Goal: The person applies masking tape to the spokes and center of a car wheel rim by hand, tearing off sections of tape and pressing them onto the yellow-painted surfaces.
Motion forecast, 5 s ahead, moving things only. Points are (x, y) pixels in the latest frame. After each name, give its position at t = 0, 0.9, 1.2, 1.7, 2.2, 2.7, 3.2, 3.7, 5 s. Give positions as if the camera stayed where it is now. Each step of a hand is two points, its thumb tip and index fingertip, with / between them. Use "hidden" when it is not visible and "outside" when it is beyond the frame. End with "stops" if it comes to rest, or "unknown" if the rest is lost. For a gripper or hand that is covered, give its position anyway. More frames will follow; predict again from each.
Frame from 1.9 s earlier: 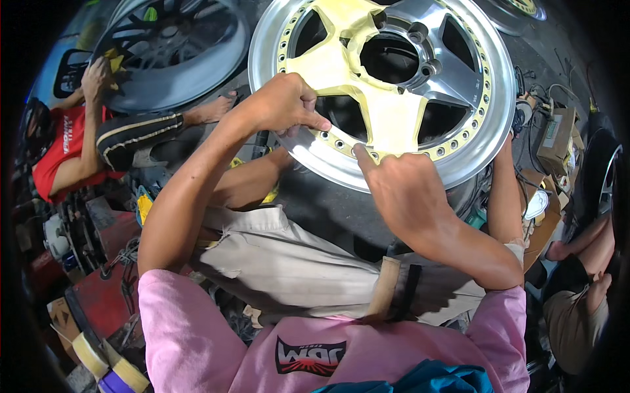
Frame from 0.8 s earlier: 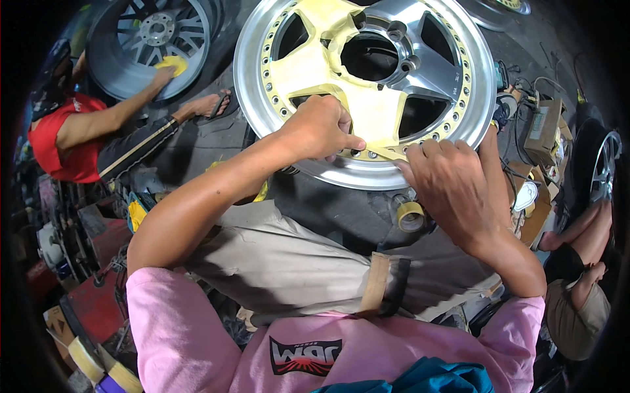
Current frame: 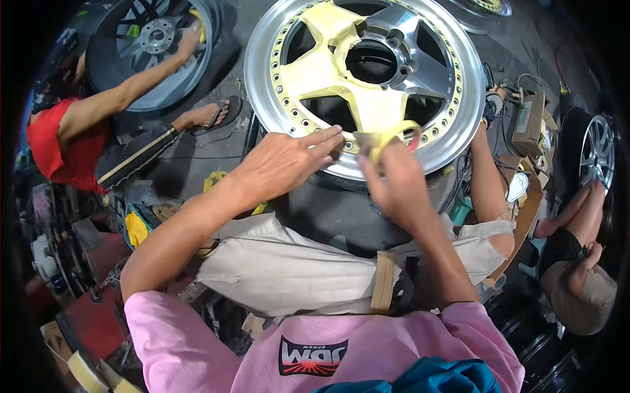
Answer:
narrow yellow masking tape roll: (394, 140) (430, 164) (435, 167) (381, 152) (397, 146) (379, 139) (475, 196) (450, 190) (442, 192)
left hand: (323, 162)/(335, 137) (265, 106)/(263, 103) (274, 103)/(263, 105) (299, 101)/(279, 111) (317, 119)/(314, 114) (320, 140)/(322, 137) outside outside (431, 315)/(448, 295)
right hand: (371, 160)/(376, 145) (400, 158)/(406, 148) (397, 162)/(398, 150) (362, 179)/(361, 159) (369, 172)/(376, 159) (353, 166)/(365, 155) (463, 191)/(464, 191) (434, 187)/(436, 189) (425, 192)/(430, 192)

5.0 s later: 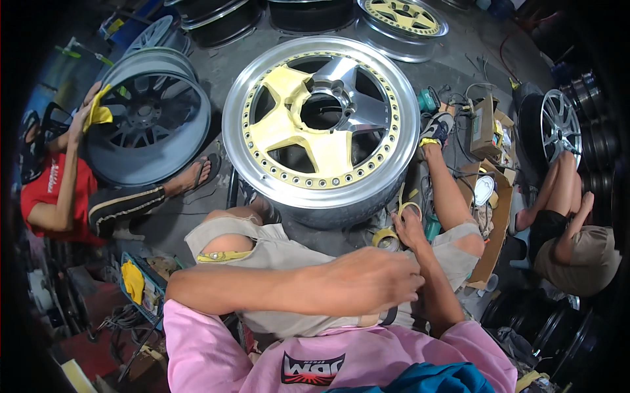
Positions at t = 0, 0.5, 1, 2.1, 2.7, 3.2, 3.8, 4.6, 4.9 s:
narrow yellow masking tape roll: (409, 212) (405, 215) (403, 216) (389, 215) stops
wide yellow masking tape roll: (386, 240) (386, 240) (386, 240) (386, 240) (386, 240) (386, 240) (381, 237) (375, 237) (366, 251)
left hand: (405, 302)/(416, 281) (343, 174)/(338, 141) (329, 151)/(331, 137) (218, 138)/(213, 144) (225, 107)/(226, 118) (234, 75)/(221, 68) (263, 74)/(257, 64) (357, 187)/(350, 186) (345, 170)/(338, 168)
right hand: (394, 216)/(398, 216) (389, 215)/(392, 222) (388, 214)/(391, 223) (426, 140)/(416, 149) (415, 130)/(405, 137) (406, 198)/(412, 204) (379, 239)/(391, 235) (369, 256)/(369, 243) (358, 245)/(359, 251)

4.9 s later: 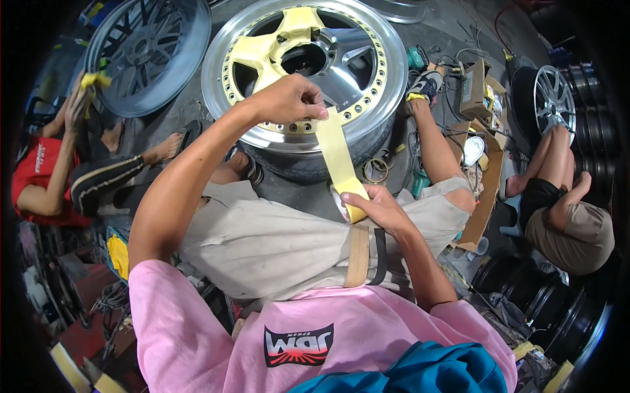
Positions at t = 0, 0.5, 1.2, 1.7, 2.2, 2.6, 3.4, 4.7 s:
wide yellow masking tape roll: (349, 201) (354, 199) (374, 177) (370, 183) stops
torn strip of yellow masking tape: hidden hidden (337, 123) (320, 79) (322, 90) (325, 93) (321, 93) (330, 101)
left hand: (324, 117)/(317, 116) (334, 148)/(323, 104) (331, 116)/(323, 99) (308, 72)/(306, 67) (306, 86)/(310, 68) (312, 90)/(310, 77) (300, 77)/(292, 61) (321, 94)/(298, 38)
right hand: (342, 196)/(343, 203) (344, 187)/(348, 193) (372, 171)/(383, 165) (344, 88)/(356, 94) (343, 101)/(355, 102) (343, 104)/(358, 106) (331, 102)/(350, 79) (346, 108)/(376, 91)

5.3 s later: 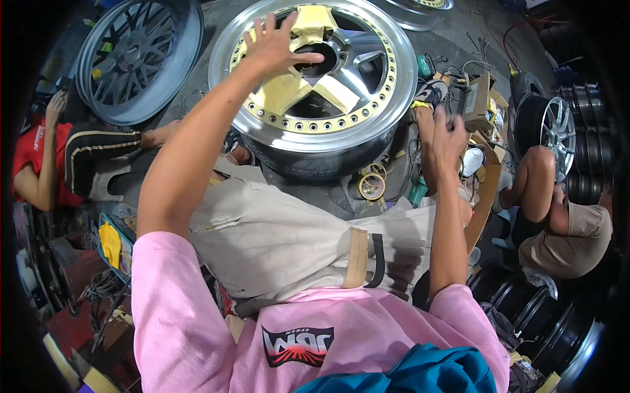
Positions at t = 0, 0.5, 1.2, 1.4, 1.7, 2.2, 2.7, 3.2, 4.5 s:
wide yellow masking tape roll: (371, 186) (371, 186) (362, 192) (356, 179) (355, 187) (361, 201) (359, 195) (414, 176) (375, 173)
torn strip of yellow masking tape: hidden hidden hidden hidden hidden hidden hidden (351, 124) (316, 74)
left hand: (327, 67)/(305, 13) (317, 80)/(302, 20) (300, 60)/(290, 65) (345, 110)/(335, 113) (350, 139)/(340, 136) (346, 119)/(338, 114) (343, 142)/(335, 107) (347, 145)/(340, 110) (308, 80)/(297, 83)
right hand: (431, 110)/(436, 124) (358, 207)/(366, 194) (371, 215)/(376, 206) (366, 209)/(367, 194) (359, 213)/(363, 197) (346, 191)/(346, 196) (345, 185)/(348, 193) (392, 177)/(403, 178) (326, 78)/(337, 78)

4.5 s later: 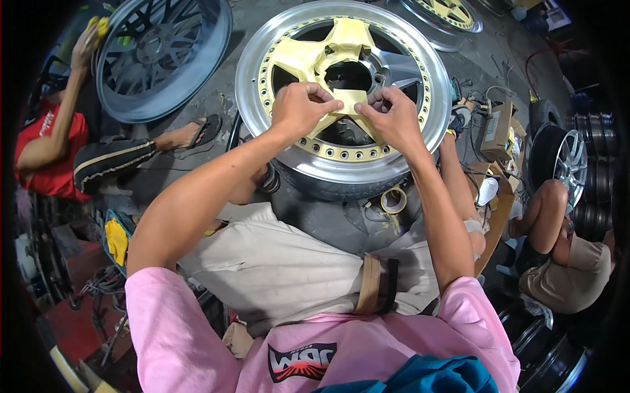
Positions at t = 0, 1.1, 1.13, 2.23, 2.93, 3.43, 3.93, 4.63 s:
left hand: (339, 107)/(326, 108) (345, 105)/(323, 87) (335, 98)/(315, 83) (343, 111)/(344, 97) (345, 114)/(345, 98) (340, 111)/(339, 95) (298, 75)/(295, 74) (344, 127)/(337, 128)
right hand: (358, 108)/(369, 107) (392, 98)/(404, 100) (394, 101)/(405, 102) (357, 109)/(359, 99) (361, 114)/(366, 103) (367, 119)/(373, 110) (420, 190)/(423, 190) (383, 215)/(390, 210)

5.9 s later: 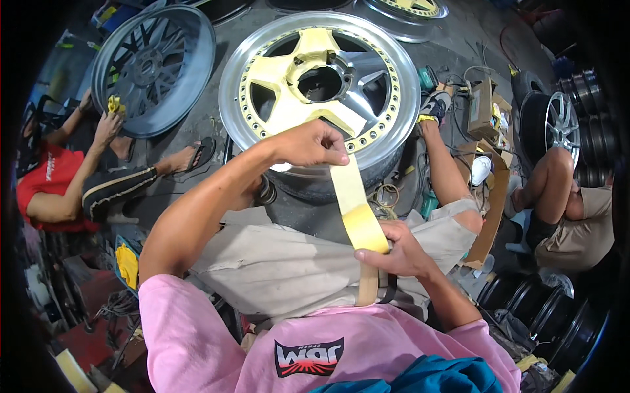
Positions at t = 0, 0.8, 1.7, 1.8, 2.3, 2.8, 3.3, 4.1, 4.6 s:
wide yellow masking tape roll: (367, 234) (376, 217) (388, 191) stops
torn strip of yellow masking tape: hidden hidden (324, 81) (321, 79) (321, 90) (324, 101) (324, 104) (316, 102) (316, 101)
left hand: (348, 167)/(343, 167) (355, 172)/(347, 127) (314, 78)/(309, 79) (306, 76)/(302, 77) (308, 89)/(302, 92) (312, 102)/(305, 102) (310, 106)/(305, 103) (283, 97)/(297, 97) (284, 99)/(298, 98)
right hand: (358, 250)/(359, 239) (361, 205)/(363, 210) (408, 169)/(416, 168) (413, 138)/(419, 139) (339, 84)/(343, 65) (340, 91)/(334, 74) (342, 95)/(333, 78) (343, 103)/(332, 105) (337, 106)/(330, 107)

